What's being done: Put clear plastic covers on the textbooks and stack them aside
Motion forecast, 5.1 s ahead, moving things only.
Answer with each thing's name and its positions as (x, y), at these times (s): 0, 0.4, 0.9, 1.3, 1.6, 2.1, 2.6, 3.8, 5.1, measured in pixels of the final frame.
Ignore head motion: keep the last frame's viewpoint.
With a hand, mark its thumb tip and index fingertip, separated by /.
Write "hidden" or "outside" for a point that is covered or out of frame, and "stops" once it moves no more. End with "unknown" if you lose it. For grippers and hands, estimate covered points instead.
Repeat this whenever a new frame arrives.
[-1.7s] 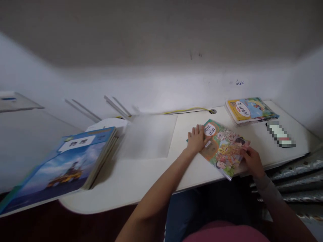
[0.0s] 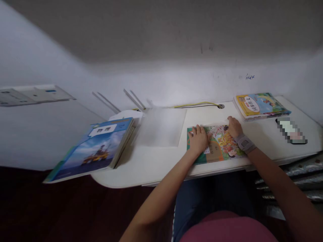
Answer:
left hand: (209, 134)/(201, 127) (210, 137)/(204, 129) (203, 135)/(199, 129) (212, 140)/(208, 130) (206, 138)/(201, 129) (192, 133)/(190, 126) (196, 128)/(194, 126) (195, 128)/(192, 127) (205, 124)/(200, 126)
right hand: (230, 126)/(227, 121) (219, 126)/(217, 118) (218, 134)/(219, 126) (205, 134)/(207, 128) (214, 136)/(212, 128) (223, 133)/(222, 125) (223, 129)/(222, 122) (230, 120)/(233, 126) (227, 133)/(226, 124)

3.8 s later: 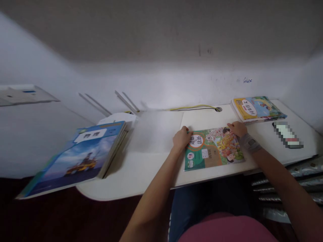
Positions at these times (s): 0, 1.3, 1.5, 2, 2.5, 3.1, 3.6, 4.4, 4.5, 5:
green illustrated textbook: (213, 148) (213, 148) (213, 148) (214, 151) (229, 118) (254, 104) stops
clear plastic book cover: (213, 148) (213, 148) (213, 148) (214, 151) (228, 118) (253, 105) (258, 105) hidden hidden hidden
left hand: (192, 132)/(190, 131) (203, 128)/(198, 129) (200, 128)/(194, 132) (192, 147)/(191, 148) (203, 119)/(204, 119) (240, 101)/(240, 103) (237, 106)/(236, 104) (194, 162)/(195, 156) (195, 163)/(196, 156) (173, 144)/(169, 138)
right hand: (228, 124)/(232, 130) (225, 137)/(224, 128) (226, 137)/(225, 128) (225, 138)/(223, 129) (225, 133)/(225, 128) (227, 133)/(224, 129) (229, 132)/(226, 129) (279, 139)/(283, 136) (277, 139)/(281, 135) (206, 147)/(205, 135)

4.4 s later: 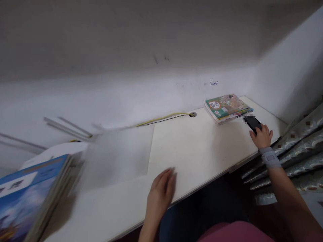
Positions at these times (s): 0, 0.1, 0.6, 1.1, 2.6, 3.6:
blue physics textbook: (23, 198) (23, 198) (23, 198) (23, 198) (23, 198) outside
clear plastic book cover: (119, 156) (119, 156) (122, 156) (122, 157) (151, 161) (182, 157)
left hand: (172, 179)/(174, 172) (174, 180)/(175, 172) (144, 166)/(139, 160) (139, 169)/(137, 169) (112, 203)/(113, 189) outside
right hand: (251, 131)/(254, 127) (250, 132)/(252, 127) (185, 157)/(183, 145) (182, 154)/(182, 144) (198, 153)/(185, 148) (212, 156)/(210, 147)

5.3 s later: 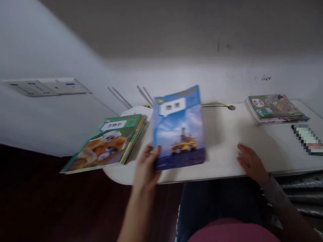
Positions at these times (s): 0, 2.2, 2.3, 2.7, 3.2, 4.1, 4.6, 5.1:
blue physics textbook: hidden (195, 145) (195, 145) (195, 144) (196, 143) (201, 140) (209, 142) (210, 142)
right hand: (238, 159)/(236, 148) (183, 169)/(183, 156) (181, 174)/(184, 157) (208, 169)/(208, 151) (208, 168)/(210, 152) (228, 157)/(227, 146) (242, 168)/(241, 154) (244, 167)/(244, 151)

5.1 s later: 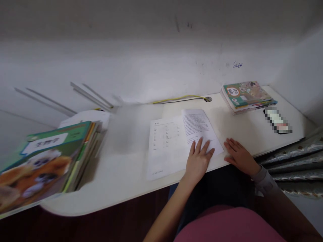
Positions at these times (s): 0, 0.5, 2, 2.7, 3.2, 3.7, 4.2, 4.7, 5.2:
blue physics textbook: (184, 143) (186, 144) (190, 141) (191, 142) (193, 142) (193, 141) (193, 141) (195, 140) (196, 140)
left hand: (208, 156)/(214, 150) (214, 155)/(219, 149) (160, 151)/(155, 142) (157, 155)/(148, 146) (156, 155)/(147, 146) (176, 151)/(168, 140) (163, 154)/(154, 144) stops
right hand: (225, 159)/(224, 143) (225, 159)/(224, 143) (207, 154)/(205, 142) (209, 155)/(211, 142) (212, 152)/(214, 140) (205, 155)/(205, 143) (205, 154)/(206, 143) (208, 154)/(209, 142) (210, 155)/(209, 142)

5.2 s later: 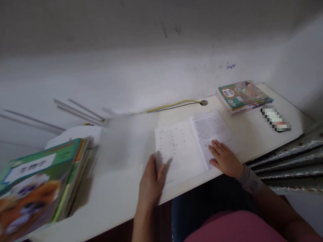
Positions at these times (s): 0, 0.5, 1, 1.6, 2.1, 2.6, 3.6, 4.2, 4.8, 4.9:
blue physics textbook: (195, 147) (196, 147) (198, 146) (199, 146) (198, 145) (203, 141) (207, 143) (214, 141) stops
left hand: (164, 165)/(153, 156) (162, 165)/(152, 156) (161, 165)/(152, 157) (148, 166)/(151, 162) (176, 152)/(179, 143) (217, 151)/(211, 139) (185, 168)/(181, 155) (181, 169)/(178, 155) (176, 169)/(175, 155) (176, 169)/(176, 156)
right hand: (211, 161)/(209, 148) (211, 177)/(213, 158) (212, 175)/(214, 157) (199, 167)/(200, 153) (201, 162)/(197, 151) (237, 128)/(229, 129) (203, 159)/(196, 150) (195, 171)/(190, 155) (188, 174)/(184, 157) (187, 174)/(183, 157)

